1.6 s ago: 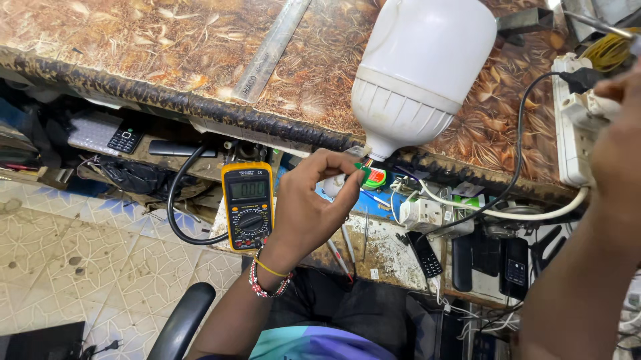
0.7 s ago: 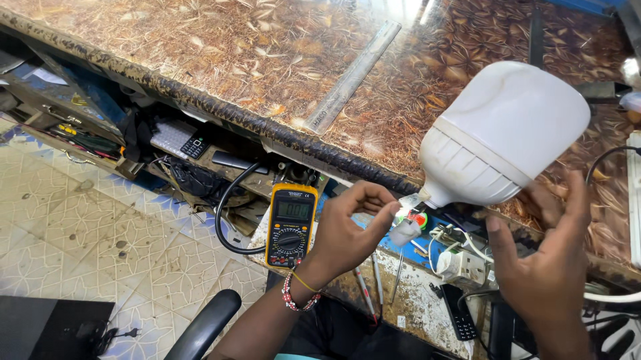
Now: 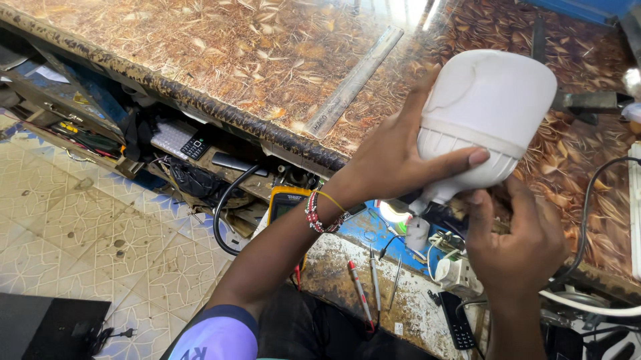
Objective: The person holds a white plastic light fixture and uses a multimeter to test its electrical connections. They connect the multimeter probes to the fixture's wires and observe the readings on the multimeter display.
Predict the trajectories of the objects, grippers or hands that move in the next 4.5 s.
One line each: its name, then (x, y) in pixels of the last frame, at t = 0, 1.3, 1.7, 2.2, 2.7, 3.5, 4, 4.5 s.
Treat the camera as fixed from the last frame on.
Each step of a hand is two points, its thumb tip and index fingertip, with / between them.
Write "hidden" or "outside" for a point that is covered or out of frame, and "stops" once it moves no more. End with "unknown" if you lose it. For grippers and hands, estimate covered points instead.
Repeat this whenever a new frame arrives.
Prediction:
large white LED bulb: (483, 122) (476, 117) (474, 117) (473, 117) (474, 116) (474, 115) (476, 117) (479, 136)
left hand: (477, 156)/(440, 66) (466, 150)/(432, 72) (465, 149)/(433, 72) (464, 150)/(433, 72) (464, 150)/(432, 73) (464, 149)/(432, 73) (466, 150)/(433, 75) (475, 155)/(447, 91)
right hand: (482, 192)/(502, 177) (527, 263)/(508, 213) (537, 314)/(502, 218) (521, 234)/(505, 214) (518, 234)/(505, 217) (518, 235)/(505, 217) (539, 260)/(516, 239) outside

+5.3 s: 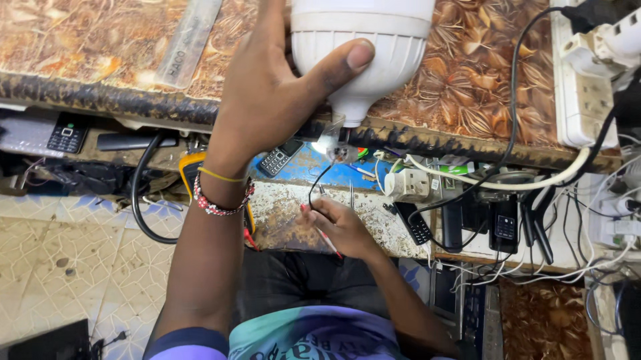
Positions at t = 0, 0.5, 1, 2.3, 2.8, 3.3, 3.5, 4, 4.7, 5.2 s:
large white LED bulb: (361, 35) (344, 20) outside outside outside outside outside outside outside outside
white and orange lamp socket with black cord: (343, 154) (377, 159) (462, 68) (464, 95) (470, 83) (463, 77) (461, 77) (462, 73) (461, 75) (460, 86)
left hand: (362, 52)/(323, 7) (315, 40)/outside outside (409, 32)/outside (409, 30)/outside (412, 31)/outside (411, 31)/outside (412, 30)/outside stops
right hand: (313, 214)/(305, 214) (547, 191)/(539, 172) outside outside/(599, 42) (617, 4)/(590, 1) outside/(596, 1) outside (600, 7)/outside outside outside

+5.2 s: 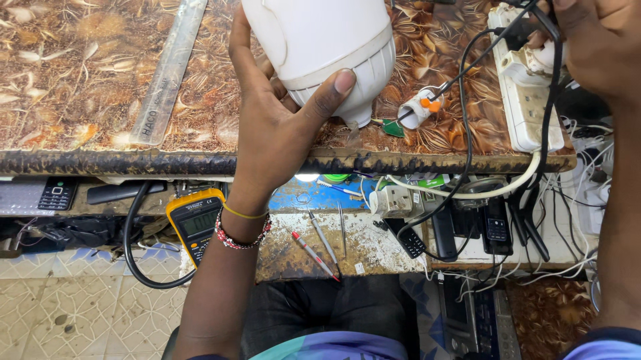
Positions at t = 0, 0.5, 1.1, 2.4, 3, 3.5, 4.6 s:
large white LED bulb: (320, 45) (321, 45) (321, 44) (321, 41) (320, 39) (299, 32) (297, 22)
white and orange lamp socket with black cord: (420, 108) (424, 110) (422, 110) (423, 104) (426, 100) (425, 102) (428, 97)
small green circuit board: (393, 128) (393, 128) (393, 128) (393, 128) (393, 128) (397, 120) (396, 115)
left hand: (344, 82)/(244, 5) (345, 82)/(246, 5) (343, 83)/(246, 5) (344, 82)/(243, 3) (344, 81)/(241, 2) (306, 64)/(219, 8) (308, 68)/(223, 8)
right hand: (553, 3)/(538, 7) (562, 7)/(533, 40) (531, 13)/(528, 30) (527, 18)/(523, 12) (515, 31)/(505, 19) (516, 21)/(517, 26) (522, 26)/(513, 36)

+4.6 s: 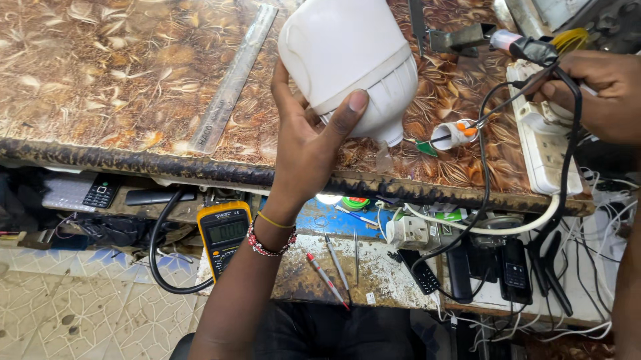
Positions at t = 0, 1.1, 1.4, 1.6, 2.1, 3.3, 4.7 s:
large white LED bulb: (349, 66) (350, 69) (350, 70) (351, 71) (359, 74) (347, 101) (352, 88)
grey and red multimeter probe: (325, 278) (325, 278) (325, 278) (325, 278) (325, 278) (325, 278) (313, 266)
grey and black multimeter probe: (337, 263) (337, 263) (337, 263) (337, 263) (337, 263) (337, 263) (324, 271)
left hand: (356, 102)/(287, 51) (357, 102)/(288, 51) (358, 102)/(288, 51) (359, 102)/(287, 50) (377, 111)/(294, 48) (329, 103)/(258, 66) (317, 268)/(322, 256)
right hand: (542, 82)/(533, 90) (537, 79)/(530, 88) (537, 80)/(535, 93) (536, 80)/(532, 91) (539, 80)/(533, 91) (592, 254)/(559, 237) (323, 273)/(323, 247)

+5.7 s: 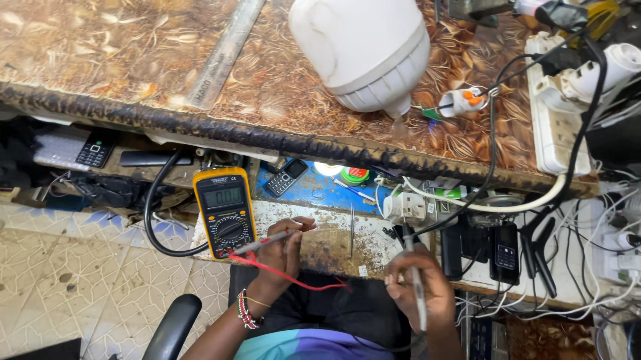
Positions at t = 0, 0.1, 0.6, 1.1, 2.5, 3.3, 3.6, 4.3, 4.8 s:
large white LED bulb: (363, 48) (363, 48) (363, 48) (363, 48) (363, 48) (363, 48) (363, 48) (367, 29) (367, 26)
white and orange lamp socket with black cord: (463, 102) (463, 102) (463, 102) (450, 97) (457, 97) hidden hidden hidden hidden
grey and red multimeter probe: (265, 241) (278, 236) (350, 193) (387, 168) stops
grey and black multimeter probe: (416, 283) (447, 297) (532, 186) (502, 125) (491, 134) (449, 101) (453, 95) (448, 96) (447, 93)
left hand: (298, 233)/(302, 229) (309, 231)/(310, 221) (400, 169)/(399, 151) (421, 140)/(423, 110) (414, 134)/(418, 108) (411, 142)/(415, 115) stops
right hand: (393, 286)/(392, 263) (420, 294)/(409, 281) (487, 154)/(476, 136) (451, 100)/(456, 86) (444, 119)/(448, 103) (443, 128)/(421, 82) (454, 112)/(430, 86) (455, 114)/(441, 108) (452, 102)/(438, 104)

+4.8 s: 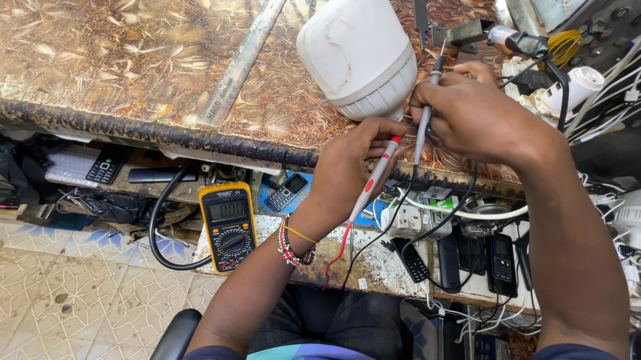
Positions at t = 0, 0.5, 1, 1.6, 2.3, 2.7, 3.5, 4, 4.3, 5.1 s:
large white LED bulb: (358, 55) (355, 59) (354, 63) (364, 57) (371, 56) stops
grey and red multimeter probe: (375, 179) (375, 177) (378, 164) (389, 163) (383, 156) (385, 157) (390, 157) stops
grey and black multimeter probe: (428, 110) (429, 106) (440, 114) (446, 119) (446, 118) (446, 119) (443, 124) stops
right hand: (436, 119)/(424, 121) (437, 129)/(420, 111) (417, 135)/(422, 111) (416, 133)/(425, 114) (415, 135)/(426, 115) (415, 133)/(425, 116) (431, 124)/(417, 113) stops

